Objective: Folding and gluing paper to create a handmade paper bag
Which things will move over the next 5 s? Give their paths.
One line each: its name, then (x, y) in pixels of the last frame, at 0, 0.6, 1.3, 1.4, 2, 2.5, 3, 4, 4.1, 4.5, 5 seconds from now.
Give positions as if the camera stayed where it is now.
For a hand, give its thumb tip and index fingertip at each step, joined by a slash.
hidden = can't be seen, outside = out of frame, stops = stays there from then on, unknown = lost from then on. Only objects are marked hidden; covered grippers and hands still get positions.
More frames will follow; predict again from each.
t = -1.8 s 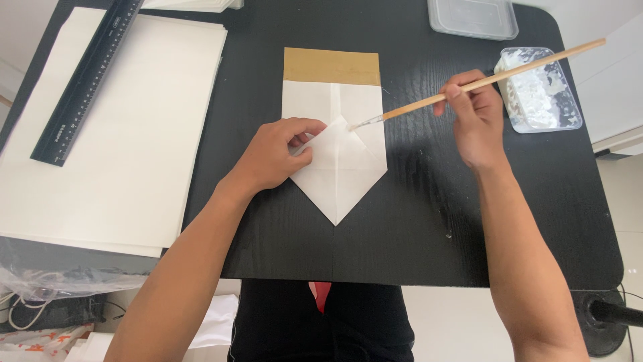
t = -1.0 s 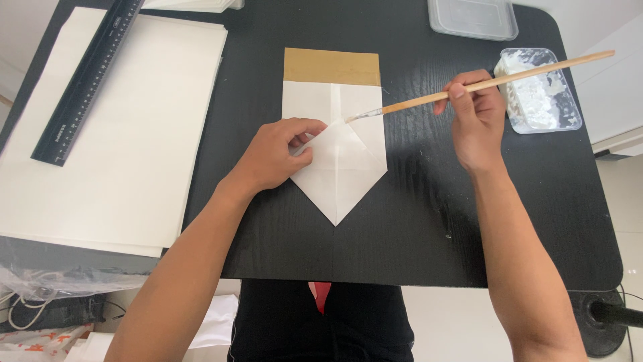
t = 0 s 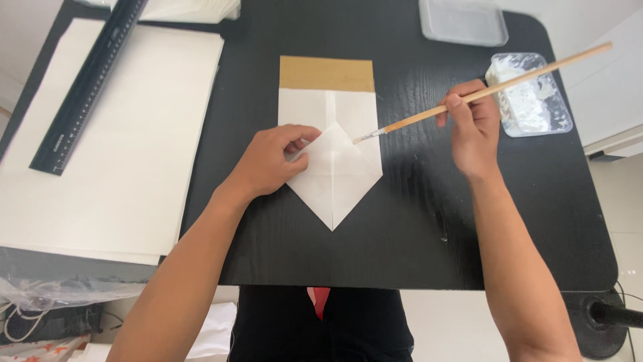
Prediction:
long wooden glue brush: (482, 94) (592, 105) (552, 157) stops
left hand: (305, 156)/(318, 132) (302, 156)/(318, 143) (304, 155)/(319, 143) (304, 156)/(317, 144) (307, 158)/(318, 138) (306, 158)/(320, 140) (304, 160)/(319, 156) (306, 162)/(315, 168) (300, 156)/(308, 162) (312, 166)/(315, 173) (319, 172)/(321, 180)
right hand: (452, 91)/(443, 105) (592, 100)/(588, 99) (529, 165)/(556, 142) (541, 174)/(561, 143) (387, 172)/(375, 127) (366, 165)/(350, 136) (362, 166)/(344, 157) (352, 177)/(339, 180) (352, 177)/(339, 181) (351, 177)/(337, 183) (376, 166)/(356, 167)

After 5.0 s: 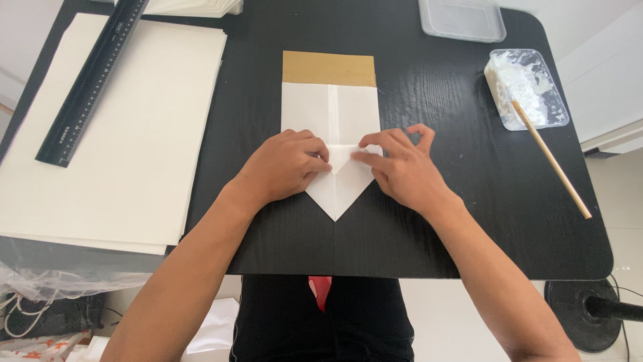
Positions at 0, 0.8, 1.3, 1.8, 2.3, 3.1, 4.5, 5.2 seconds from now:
left hand: (322, 165)/(324, 173) (302, 143)/(307, 151) (316, 165)/(322, 173) (317, 170)/(327, 175) (317, 181)/(324, 180) (313, 219)/(314, 195) (322, 229)/(333, 215) (318, 223)/(319, 190)
right hand: (378, 159)/(359, 161) (360, 169)/(341, 178) (361, 171)/(341, 178) (368, 173)/(350, 172) (371, 187)/(351, 182) (379, 205)/(367, 191) (545, 156)/(549, 146) (527, 133)/(541, 109)

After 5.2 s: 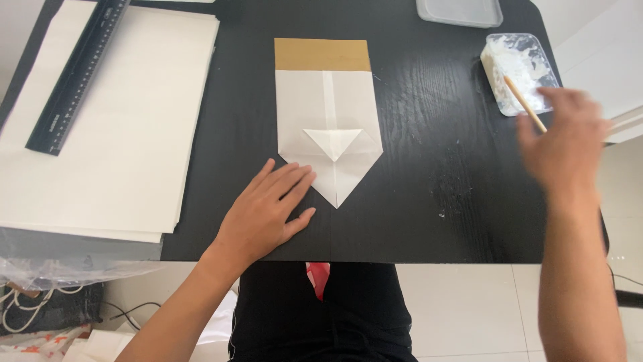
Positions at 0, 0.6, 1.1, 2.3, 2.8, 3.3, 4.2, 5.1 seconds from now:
white paper bag with brown band: (330, 118) (327, 117) (328, 118) (324, 144) (330, 180) stops
left hand: (313, 208)/(314, 175) (301, 202)/(298, 153) (300, 202)/(299, 156) (332, 254)/(316, 212) (324, 260)/(324, 256) (317, 257)/(315, 262) (322, 261)/(315, 259) (319, 253)/(310, 255)
right hand: (522, 116)/(537, 91) (302, 241)/(296, 181) (335, 245)/(321, 208) (334, 261)/(333, 233) (341, 278)/(341, 278) (365, 261)/(364, 257) (371, 254)/(371, 253) (366, 253)/(371, 252)

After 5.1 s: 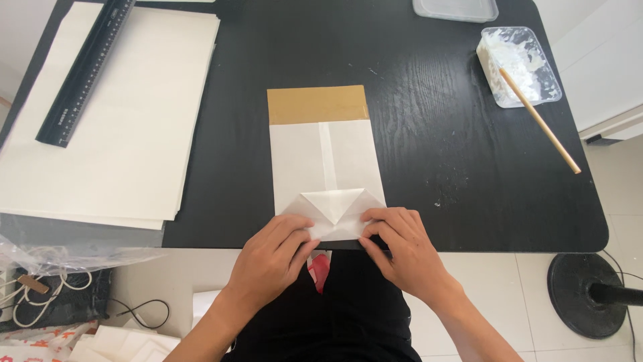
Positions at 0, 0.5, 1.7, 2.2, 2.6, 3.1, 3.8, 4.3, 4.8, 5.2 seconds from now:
white paper bag with brown band: (327, 171) (327, 167) (324, 167) (324, 169) (324, 169) (315, 162) (310, 149) stops
left hand: (315, 238)/(307, 241) (328, 240)/(311, 239) (317, 244)/(314, 240) (330, 251)/(334, 245) (321, 244)/(321, 231) (314, 237)/(323, 220) (318, 225)/(322, 201) (317, 225)/(319, 199) (301, 225)/(300, 220) (303, 231)/(301, 221)
right hand: (363, 240)/(368, 239) (361, 235)/(364, 234) (333, 257)/(335, 258) (333, 258)/(337, 261) (334, 228)/(338, 228) (331, 206)/(332, 204) (334, 228)/(330, 212) (356, 234)/(357, 204) (354, 217)/(353, 219) (346, 226)/(341, 221)

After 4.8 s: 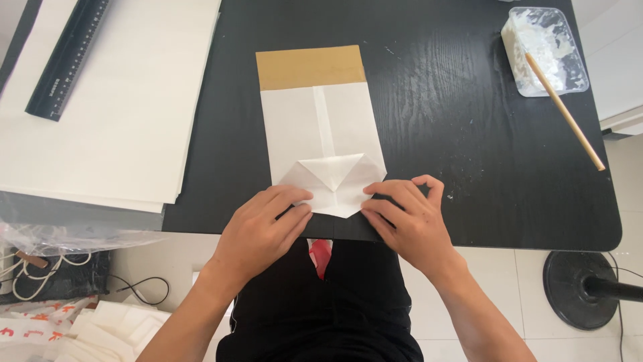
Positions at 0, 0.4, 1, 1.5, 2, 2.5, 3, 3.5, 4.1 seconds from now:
white paper bag with brown band: (325, 135) (325, 136) (322, 133) (320, 127) (327, 111) (335, 102) (334, 96) stops
long wooden glue brush: (557, 101) (557, 101) (557, 101) (557, 101) (583, 83) (636, 42) (630, 45) (589, 98) (529, 175)
left hand: (309, 214)/(309, 210) (311, 221)/(310, 211) (310, 200)/(319, 193) (317, 194)/(329, 177) (321, 188)/(317, 193) (321, 179)/(320, 179) (322, 173)/(322, 175) stops
right hand: (365, 208)/(364, 210) (357, 218)/(352, 212) (357, 192)/(359, 188) (417, 170)/(424, 162) (585, 93)/(601, 81) outside (639, 43)/(639, 40) unknown

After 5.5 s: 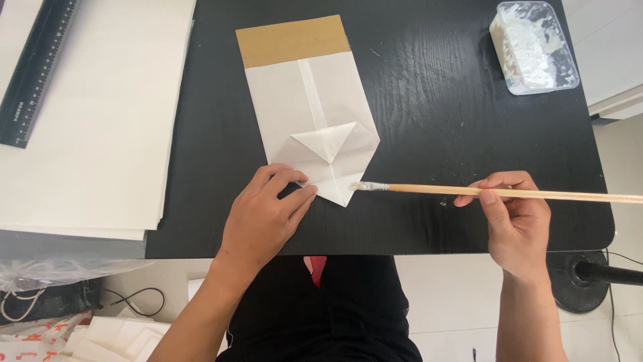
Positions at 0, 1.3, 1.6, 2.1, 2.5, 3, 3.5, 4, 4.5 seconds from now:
white paper bag with brown band: (313, 108) (314, 108) (313, 107) (312, 105) (311, 105) (310, 106) (311, 106) (315, 94) (316, 95)
long wooden glue brush: (504, 193) (505, 206) (508, 193) (481, 193) (471, 195) (477, 204) (492, 215) (509, 147) (442, 87)
left hand: (311, 191)/(309, 193) (311, 191)/(309, 193) (310, 193)/(307, 192) (305, 191)/(305, 187) (295, 192)/(304, 183) (292, 193)/(303, 183) (291, 193)/(303, 183) (271, 179)/(286, 160) (260, 178)/(279, 156)
right hand: (486, 190)/(485, 187) (485, 203)/(483, 202) (498, 189)/(497, 186) (447, 192)/(447, 186) (433, 195)/(434, 189) (437, 200)/(439, 197) (452, 210)/(456, 209) (498, 143)/(491, 137) (391, 112)/(391, 112)

